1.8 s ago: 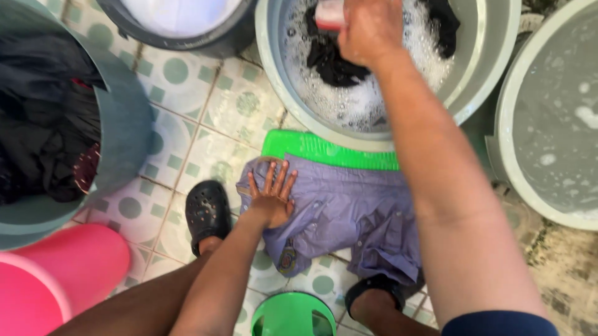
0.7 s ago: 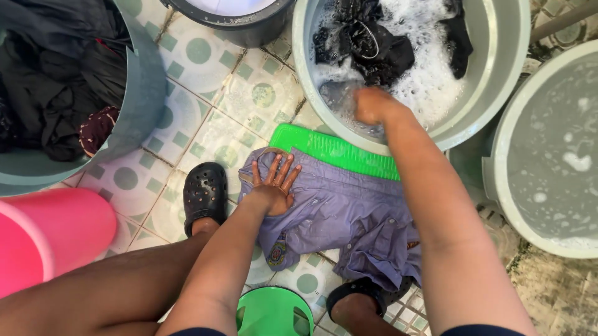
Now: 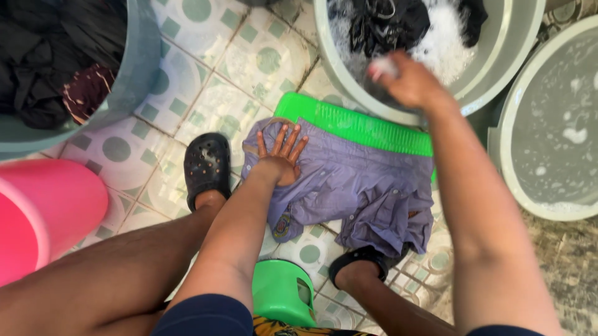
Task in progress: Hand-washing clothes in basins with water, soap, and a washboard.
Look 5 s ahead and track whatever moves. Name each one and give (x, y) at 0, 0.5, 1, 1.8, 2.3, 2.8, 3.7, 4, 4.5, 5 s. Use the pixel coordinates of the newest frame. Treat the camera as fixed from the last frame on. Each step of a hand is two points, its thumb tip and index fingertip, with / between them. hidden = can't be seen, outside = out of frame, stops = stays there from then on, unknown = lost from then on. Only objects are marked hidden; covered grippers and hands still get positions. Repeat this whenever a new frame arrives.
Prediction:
purple button-up shirt: (341, 182) (341, 182) (341, 182) (341, 182) (341, 182) (341, 182) (354, 188) (369, 202) (382, 182) (405, 165)
pink and red scrub brush: (385, 70) (318, 131) (390, 132) (353, 106) (386, 152) (363, 159) hidden hidden hidden hidden
left hand: (299, 169)/(306, 138) (299, 161)/(307, 129) (298, 160)/(303, 131) (300, 161)/(301, 125) (302, 165)/(306, 132) (303, 167)/(306, 133) (298, 169)/(306, 135) (307, 146)/(325, 133) (296, 166)/(314, 158) (302, 179)/(319, 154)
right hand: (379, 78)/(390, 55) (324, 134)/(323, 115) (367, 129)/(371, 117) (324, 118)/(326, 100) (377, 157)/(382, 148) (368, 160)/(367, 153) (384, 180)/(388, 164) (396, 184)/(394, 177) (392, 195)/(386, 190) (399, 96)/(426, 88)

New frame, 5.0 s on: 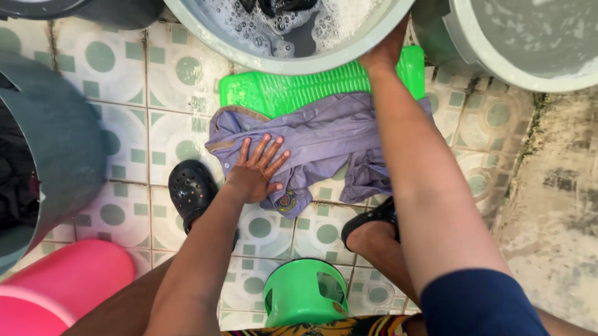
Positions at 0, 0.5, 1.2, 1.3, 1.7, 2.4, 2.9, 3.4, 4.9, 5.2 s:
pink and red scrub brush: hidden (356, 88) (400, 129) (432, 117) (433, 118) (325, 135) (311, 139) (308, 135) (410, 102) (377, 108)
left hand: (285, 186)/(291, 151) (286, 186)/(292, 152) (286, 191)/(290, 155) (286, 191)/(291, 156) (288, 189)/(292, 155) (291, 186)/(295, 151) (289, 185)/(286, 151) (291, 171)/(274, 123) (294, 169)/(272, 116) (292, 169)/(270, 115)
right hand: (359, 31)/(385, 3) (342, 97)/(352, 71) (367, 135)/(365, 126) (375, 123)/(374, 113) (406, 118)/(408, 109) (329, 142)/(325, 132) (321, 141)/(320, 133) (313, 143)/(309, 141) (391, 115)/(397, 92) (373, 114)/(369, 104)

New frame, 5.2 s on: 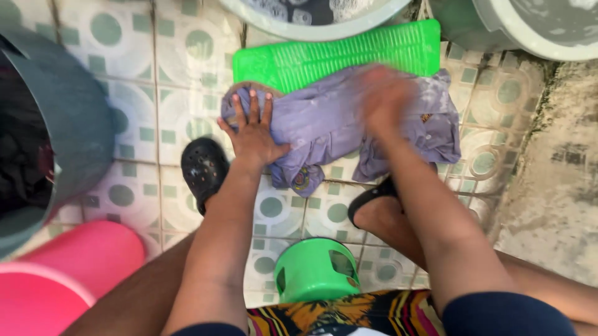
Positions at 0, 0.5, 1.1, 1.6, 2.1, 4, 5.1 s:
pink and red scrub brush: (378, 86) (390, 44) outside (317, 78) (451, 68) outside hidden
right hand: (374, 92)/(371, 82) (385, 59)/(398, 23) outside (325, 97)/(306, 69) (421, 79)/(427, 64) outside unknown

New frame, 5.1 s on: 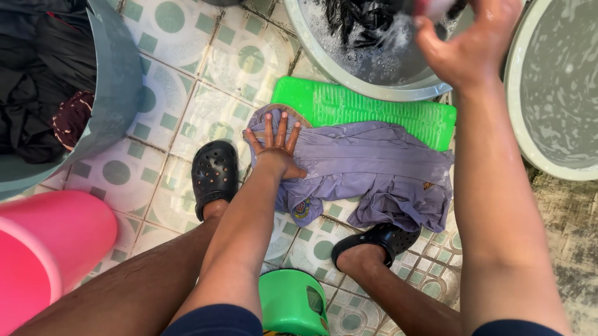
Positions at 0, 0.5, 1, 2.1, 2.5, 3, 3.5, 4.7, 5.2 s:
purple button-up shirt: (353, 166) (353, 166) (353, 166) (358, 162) (406, 214) outside outside (547, 274) outside
pink and red scrub brush: hidden (480, 13) (378, 116) (491, 127) stops
left hand: (306, 176)/(297, 121) (307, 176)/(298, 122) (307, 176)/(299, 121) (310, 171)/(305, 116) (399, 185)/(386, 161) unknown

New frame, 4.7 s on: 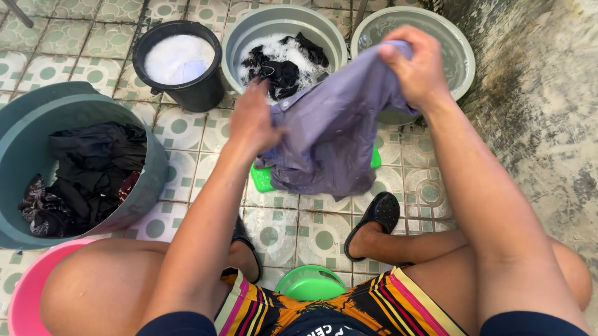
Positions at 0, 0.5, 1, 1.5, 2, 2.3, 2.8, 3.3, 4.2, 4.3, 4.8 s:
purple button-up shirt: (332, 126) (287, 103) (259, 102) (275, 143) (265, 154) (268, 153) (250, 150) (283, 153) (301, 189) (303, 191) (305, 194)
left hand: (288, 132)/(262, 81) (274, 40)/(276, 53) outside (234, 81)/(238, 78) (227, 107)/(236, 100) (236, 107)/(246, 97) (187, 106)/(193, 96) (213, 132)/(219, 124) (275, 194)/(262, 166) (278, 194)/(262, 166) (280, 193)/(257, 170)
right hand: (380, 51)/(386, 47) (324, 141)/(307, 124) (375, 106)/(363, 93) (371, 134)/(357, 143) (311, 190)/(307, 206) (289, 198)/(285, 199) (354, 144)/(354, 140) (391, 129)/(391, 118) (358, 177)/(369, 179) (361, 181)/(372, 182) (375, 162)/(381, 163)

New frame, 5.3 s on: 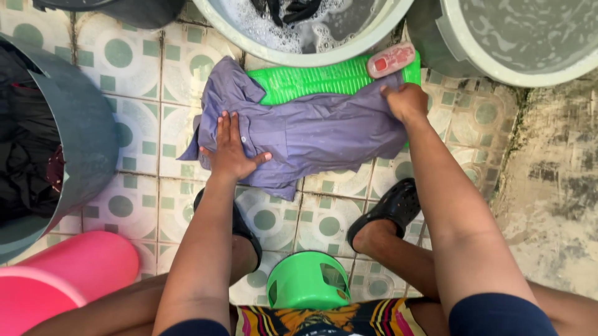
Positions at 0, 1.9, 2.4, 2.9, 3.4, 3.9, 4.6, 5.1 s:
pink and red scrub brush: (391, 60) (328, 90) (440, 79) (436, 110) (411, 78) (447, 78) (354, 99) (328, 111)
left hand: (272, 160)/(232, 115) (279, 158)/(234, 118) (281, 158)/(234, 119) (283, 154)/(236, 118) stops
right hand: (386, 91)/(399, 96) (314, 99)/(305, 96) (401, 81)/(402, 63) (408, 111)/(416, 97) (394, 82)/(396, 68) (429, 88)/(444, 60) (352, 94)/(358, 77) (398, 105)/(399, 100)

